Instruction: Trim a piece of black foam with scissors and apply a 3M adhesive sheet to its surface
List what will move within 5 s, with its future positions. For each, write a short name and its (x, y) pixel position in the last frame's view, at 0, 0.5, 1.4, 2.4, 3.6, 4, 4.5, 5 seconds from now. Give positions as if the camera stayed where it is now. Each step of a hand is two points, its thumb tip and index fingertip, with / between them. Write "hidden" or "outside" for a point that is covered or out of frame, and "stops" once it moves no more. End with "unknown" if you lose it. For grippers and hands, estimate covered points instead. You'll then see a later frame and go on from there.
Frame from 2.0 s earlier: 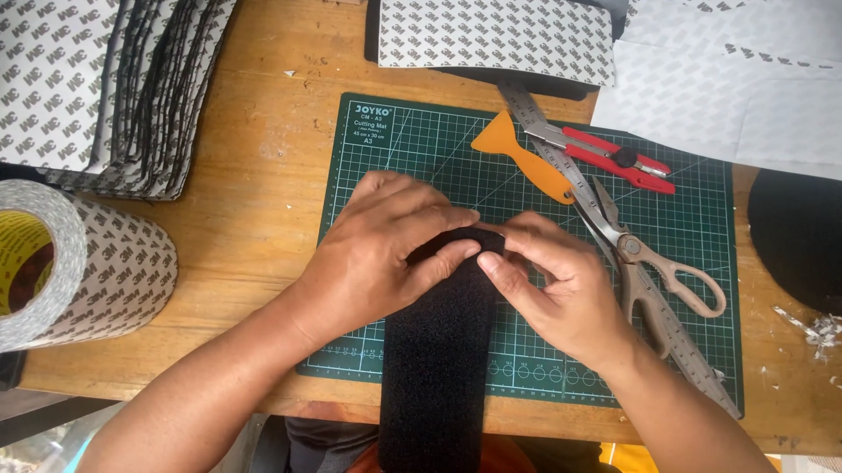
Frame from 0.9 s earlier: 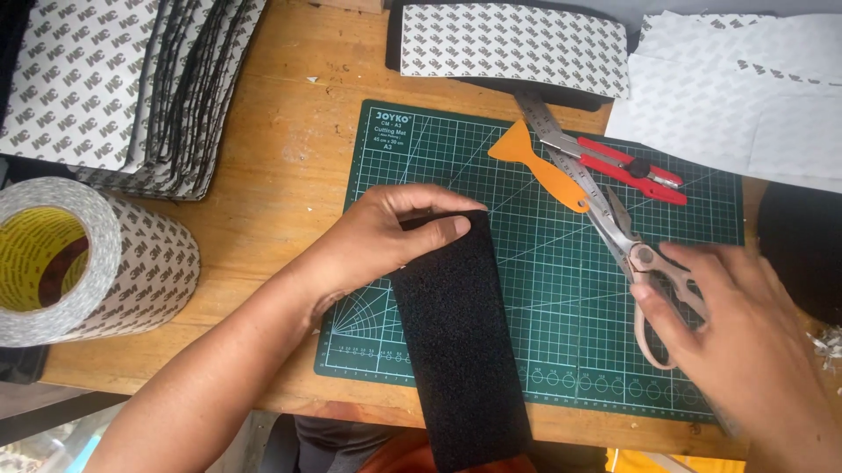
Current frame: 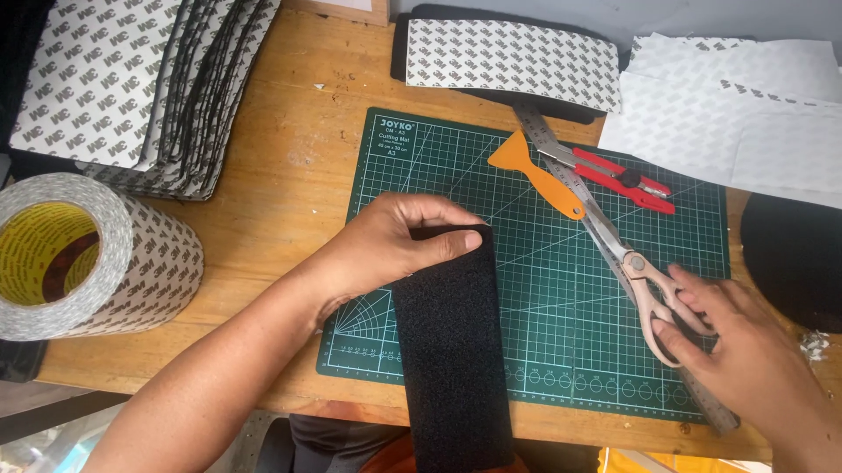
black foam strip with 3M backing: (453, 346) (443, 350) (436, 356) (429, 355) (422, 354) (424, 363) (420, 362) (418, 359)
beige-handled scissors: (637, 267) (663, 264) (513, 274) (506, 272) (529, 267) (516, 279) (513, 280) (510, 278)
left hand: (474, 244)/(484, 228) (477, 244)/(483, 231) (479, 254)/(488, 251) (476, 250)/(482, 250) (472, 252)/(479, 243) (478, 262)/(488, 260) stops
right hand: (665, 329)/(672, 268) (682, 326)/(695, 274) (540, 354)/(506, 288) (523, 348)/(504, 289) (541, 341)/(518, 285) (536, 356)/(513, 290) (535, 357)/(510, 290) (531, 349)/(513, 289)

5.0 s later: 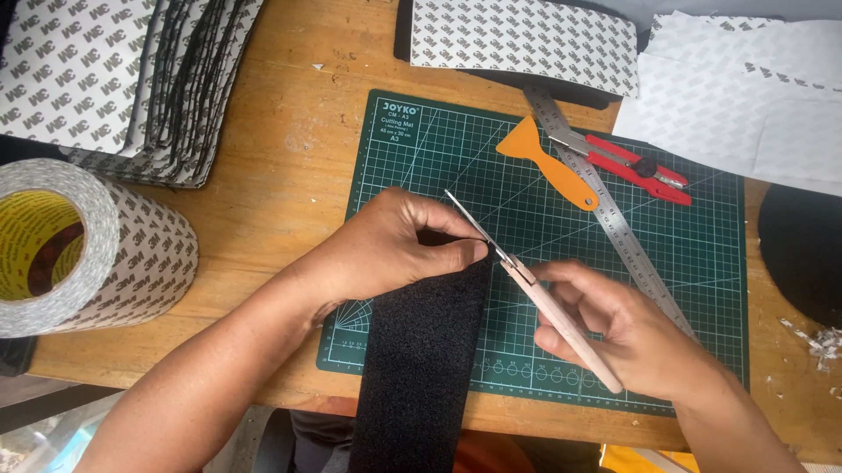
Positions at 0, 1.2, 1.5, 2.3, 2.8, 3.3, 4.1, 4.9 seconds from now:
black foam strip with 3M backing: (421, 355) (464, 357) (481, 315) (467, 311) (460, 263) stops
beige-handled scissors: (518, 272) (553, 175) (635, 154) (630, 159) (639, 154) (555, 203) (511, 236) (514, 230)
left hand: (480, 252)/(490, 252) (473, 248)/(497, 193) (444, 158)/(481, 183) (462, 188)/(462, 195) (414, 143)/(421, 142) (434, 154)/(480, 165) (476, 237)/(475, 236) (480, 214)/(480, 219)
right hand: (539, 345)/(520, 283) (516, 249)/(541, 193) (565, 222)/(604, 179) (564, 225)/(596, 185) (580, 214)/(606, 180) (530, 255)/(585, 186) (542, 264)/(545, 211) (541, 257)/(552, 208)

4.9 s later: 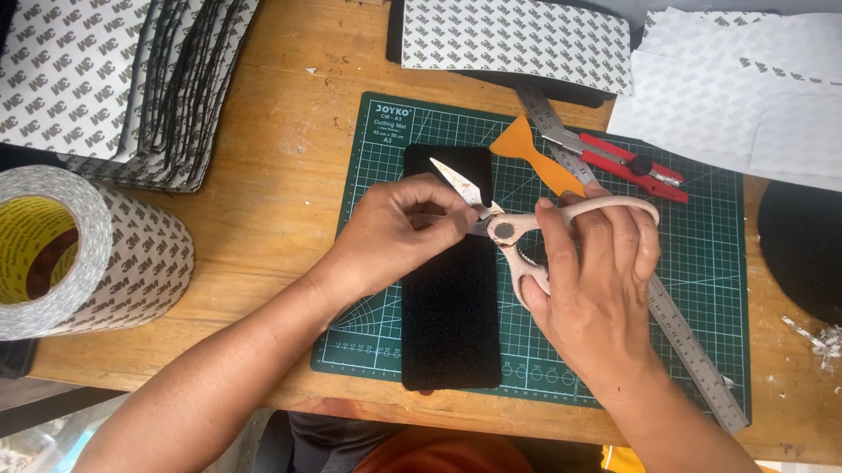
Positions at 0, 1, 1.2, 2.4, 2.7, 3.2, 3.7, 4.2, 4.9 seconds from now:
black foam strip with 3M backing: (450, 268) (450, 268) (450, 268) (450, 268) (450, 268) (450, 268) (451, 266) (480, 290) (484, 287)
beige-handled scissors: (504, 230) (495, 239) (489, 239) (653, 216) (669, 223) (663, 231) stops
left hand: (472, 215)/(472, 219) (476, 224)/(462, 230) (462, 222)/(461, 226) (364, 103)/(364, 173) (327, 141)/(349, 148) (376, 103)/(388, 199) (438, 187)/(419, 144) (449, 187)/(455, 155) (449, 182)/(455, 166)
right hand: (534, 257)/(543, 207) (521, 263)/(533, 218) (520, 264)/(529, 222) (653, 272)/(689, 213) (668, 281)/(708, 218) (685, 271)/(711, 216) (505, 224)/(512, 180) (541, 214)/(555, 192) (547, 210)/(568, 176)

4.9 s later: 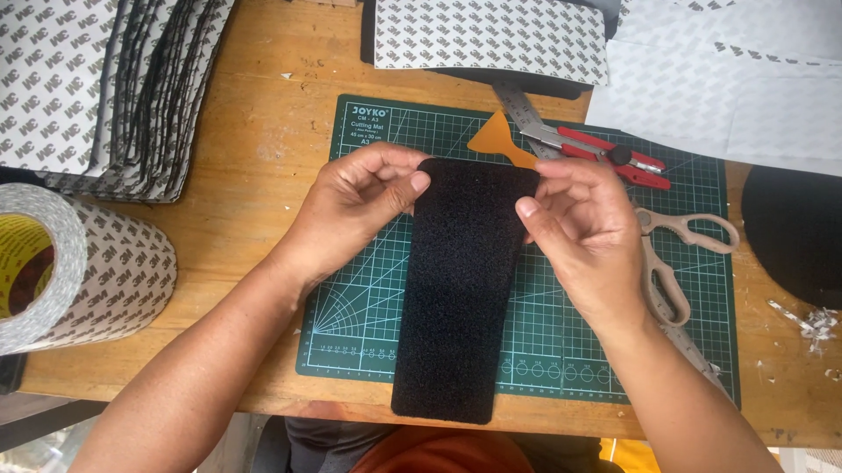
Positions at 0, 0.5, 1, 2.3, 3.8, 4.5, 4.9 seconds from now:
black foam strip with 3M backing: (458, 286) (454, 287) (446, 298) (419, 308) (357, 255) (341, 232) (341, 227)
left hand: (423, 183)/(429, 166) (422, 182)/(430, 168) (427, 185)/(436, 177) (440, 211)/(455, 185) (456, 229)/(450, 181) (469, 263)/(453, 256) (470, 267)/(456, 257)
right hand: (520, 206)/(540, 172) (520, 209)/(540, 179) (507, 242)/(515, 210) (498, 227)/(496, 202) (475, 266)/(495, 262) (681, 267)/(689, 214) (656, 272)/(661, 214)

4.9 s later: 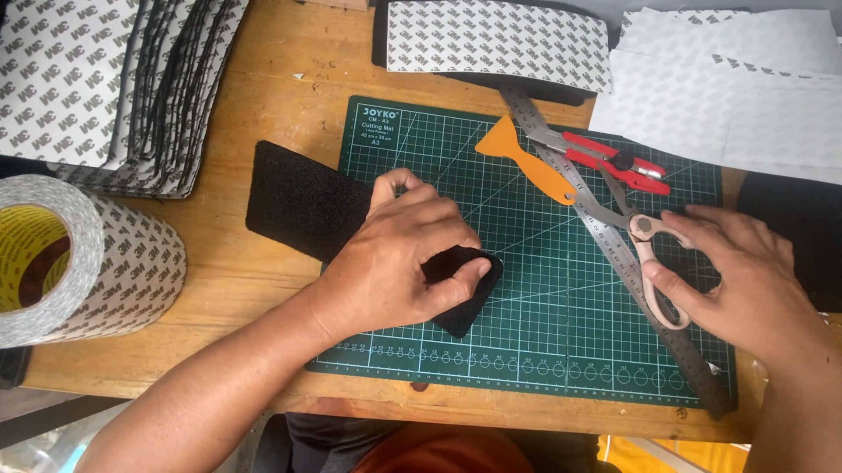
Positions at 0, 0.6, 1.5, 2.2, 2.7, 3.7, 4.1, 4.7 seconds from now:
beige-handled scissors: (642, 227) (641, 233) (670, 238) (548, 293) (511, 296) stops
right hand: (657, 276)/(662, 220) (674, 293)/(676, 231) (708, 288)/(687, 242) (593, 368)/(529, 297) (546, 372)/(504, 301) (528, 363)/(501, 295) (526, 362)/(504, 295) (527, 366)/(506, 302)

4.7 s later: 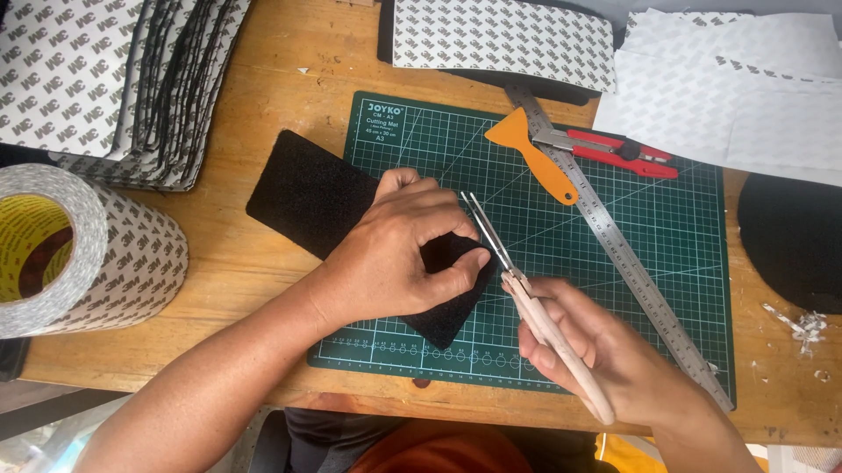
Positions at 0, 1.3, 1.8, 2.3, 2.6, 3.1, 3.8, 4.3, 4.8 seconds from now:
black foam strip with 3M backing: (358, 217) (355, 216) (353, 216) (353, 221) (360, 222) (393, 213) (456, 209) (457, 214) (445, 225)
beige-handled scissors: (517, 285) (512, 282) (534, 261) (648, 219) stops
left hand: (484, 257)/(468, 254) (483, 260)/(468, 256) (484, 257)/(463, 251) (471, 233)/(474, 201) (475, 239)/(478, 227) (509, 278)/(522, 238) (361, 183)/(401, 147) (408, 176)/(376, 107) (407, 178)/(380, 124)
right hand: (529, 361)/(508, 297) (525, 358)/(504, 297) (545, 329)/(528, 285) (650, 281)/(676, 206) (669, 261)/(695, 203) (515, 292)/(519, 276) (534, 318)/(498, 279) (518, 328)/(522, 268) (507, 303)/(507, 252)

